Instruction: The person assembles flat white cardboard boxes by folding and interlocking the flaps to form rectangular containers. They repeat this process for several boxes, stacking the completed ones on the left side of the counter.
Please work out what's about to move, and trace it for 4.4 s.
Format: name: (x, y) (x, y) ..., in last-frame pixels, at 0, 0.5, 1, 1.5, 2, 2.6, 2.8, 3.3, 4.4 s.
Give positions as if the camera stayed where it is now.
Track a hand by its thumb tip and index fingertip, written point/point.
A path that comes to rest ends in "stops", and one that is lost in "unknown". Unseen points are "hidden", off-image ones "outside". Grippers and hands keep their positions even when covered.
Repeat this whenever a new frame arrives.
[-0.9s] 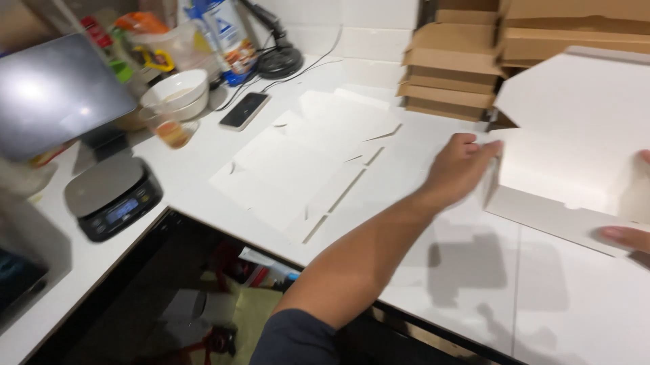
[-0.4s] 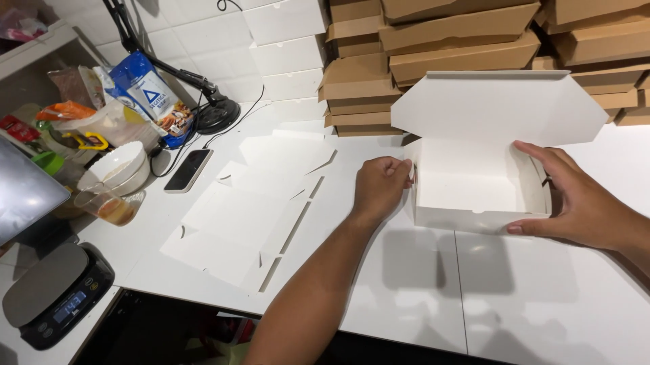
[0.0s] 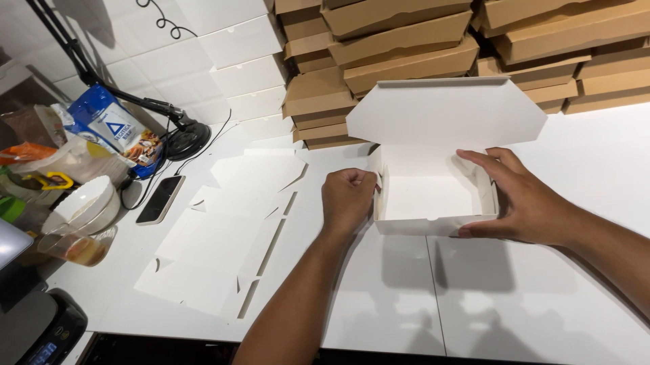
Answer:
white cardboard box with lid: (434, 185) (432, 191) (429, 191) (433, 194) (443, 188) (446, 188) (450, 188) (438, 185) (436, 184)
left hand: (369, 181)/(378, 193) (373, 189)/(356, 203) (367, 177)/(365, 169) (375, 183)/(372, 175) (387, 201)/(380, 175) (393, 206)/(386, 192) (402, 190)/(403, 198) (388, 181)/(387, 171) (358, 159)/(360, 152)
right hand: (460, 234)/(459, 154) (459, 240)/(455, 163) (461, 244)/(463, 168) (465, 239)/(465, 165) (483, 224)/(480, 167) (483, 227)/(479, 164) (481, 229)/(477, 164) (475, 232)/(490, 162) (520, 139)/(527, 103)

